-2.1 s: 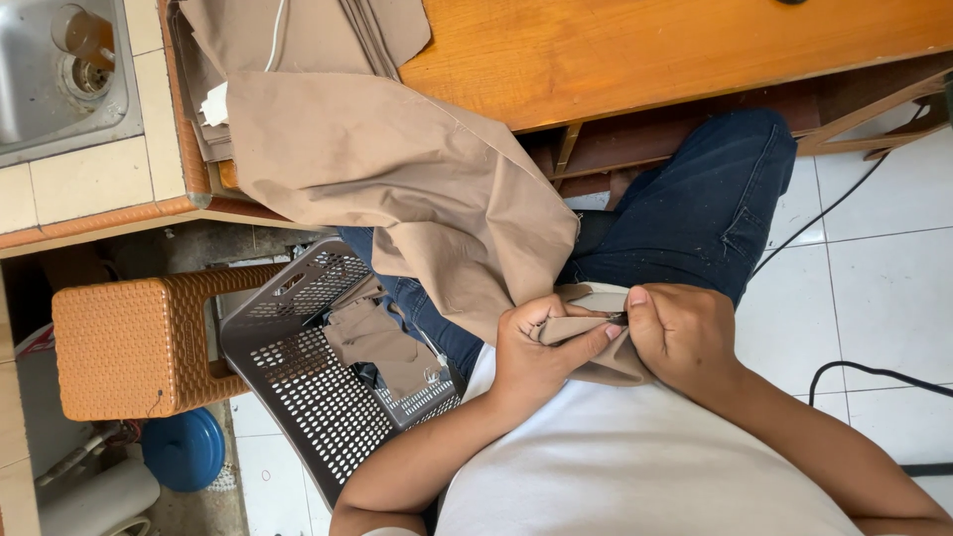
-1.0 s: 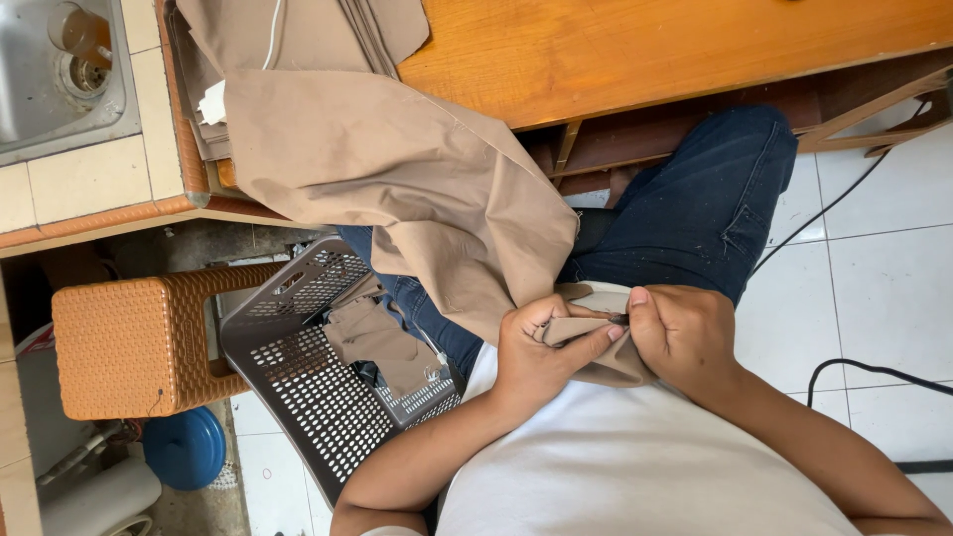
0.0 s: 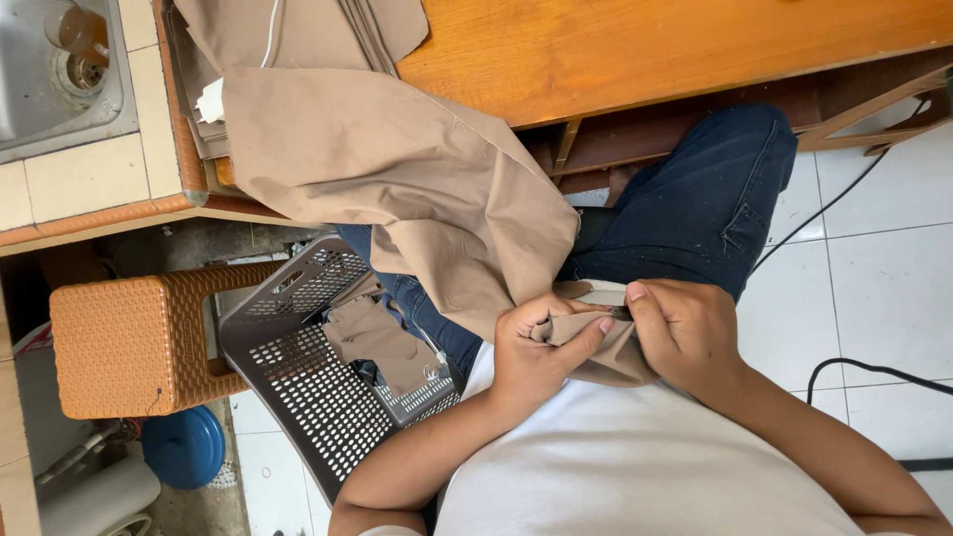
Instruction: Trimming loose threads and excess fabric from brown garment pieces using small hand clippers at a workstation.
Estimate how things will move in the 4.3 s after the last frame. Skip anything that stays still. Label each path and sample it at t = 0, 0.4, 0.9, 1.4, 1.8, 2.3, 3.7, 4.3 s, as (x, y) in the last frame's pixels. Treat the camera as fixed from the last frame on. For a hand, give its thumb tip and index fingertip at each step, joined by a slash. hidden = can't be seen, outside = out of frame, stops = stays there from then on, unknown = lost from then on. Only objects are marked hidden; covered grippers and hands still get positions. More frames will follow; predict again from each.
left hand: (611, 319)/(580, 338) (610, 317)/(579, 336) (611, 320)/(581, 339) (612, 327)/(582, 343) (615, 325)/(585, 341) (617, 326)/(587, 342) (617, 333)/(592, 343) (622, 336)/(599, 332)

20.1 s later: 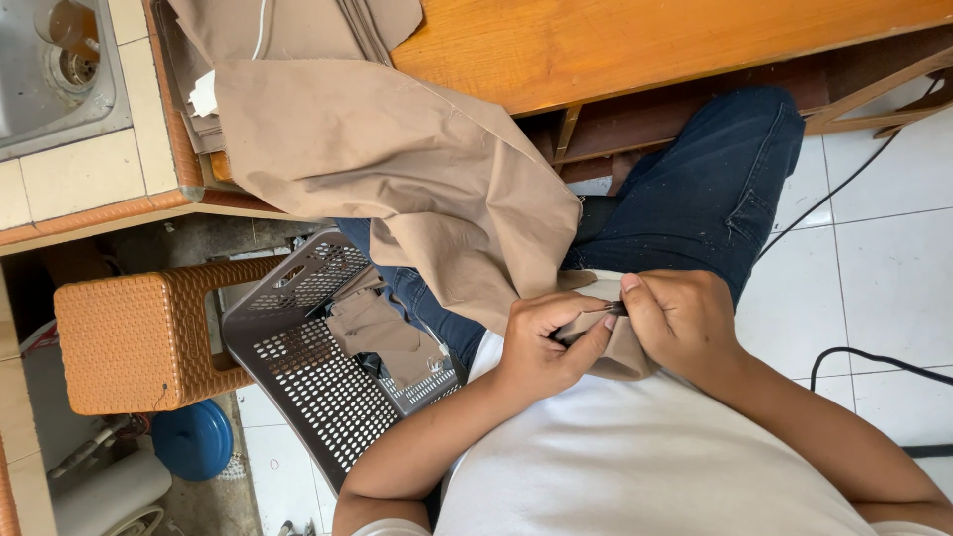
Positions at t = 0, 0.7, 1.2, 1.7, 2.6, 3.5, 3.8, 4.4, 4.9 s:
large brown garment piece: (439, 189) (439, 190) (438, 189) (439, 190) (438, 189) (436, 197) (429, 199) (431, 198) (463, 226)
small black thread clippers: (619, 308) (619, 310) (618, 310) (618, 308) (614, 312) (696, 302) (720, 303) (721, 337) (670, 368)
left hand: (607, 316)/(611, 317) (606, 317)/(614, 318) (606, 317)/(613, 315) (607, 317)/(614, 315) (607, 321)/(617, 317) (612, 306)/(592, 300) (571, 327)/(548, 289) (577, 333)/(559, 260) (580, 276)/(569, 275)
right hand: (637, 266)/(657, 331) (634, 269)/(659, 332) (638, 270)/(658, 333) (637, 268)/(659, 332) (631, 271)/(651, 332) (631, 325)/(679, 327) (648, 332)/(697, 338) (685, 350)/(709, 359) (668, 380)/(666, 383)

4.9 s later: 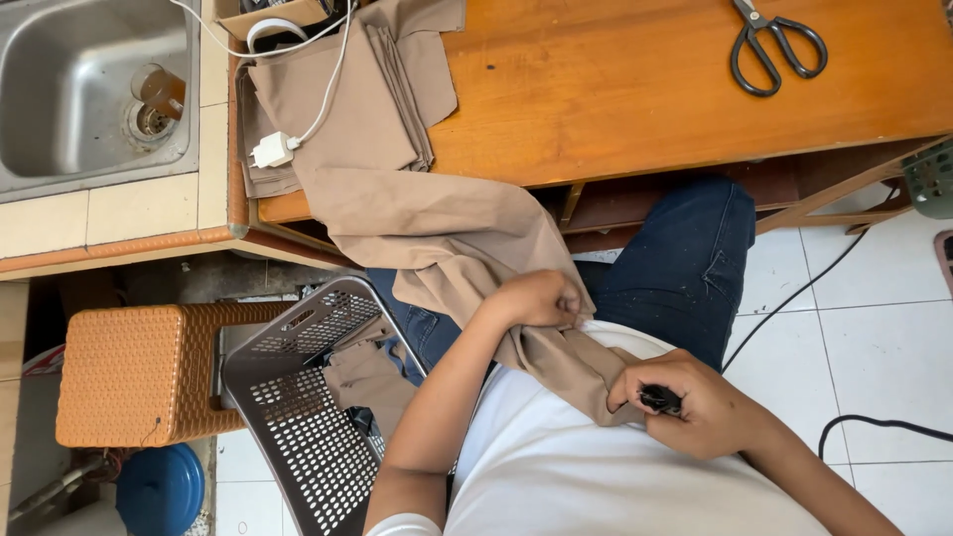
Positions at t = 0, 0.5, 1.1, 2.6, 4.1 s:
large brown garment piece: (479, 268) (479, 282) (503, 290) (520, 299) (508, 288)
small black thread clippers: (660, 399) (687, 355) (725, 322) (745, 326) (731, 331)
left hand: (580, 323)/(570, 322) (353, 238)/(360, 251) (422, 247)/(416, 249) (489, 286)/(451, 259) (380, 232)/(401, 235)
right hand: (658, 411)/(656, 412) (657, 368)/(676, 375) (681, 349)/(709, 343) (671, 343)/(721, 347) (666, 352)/(718, 353)

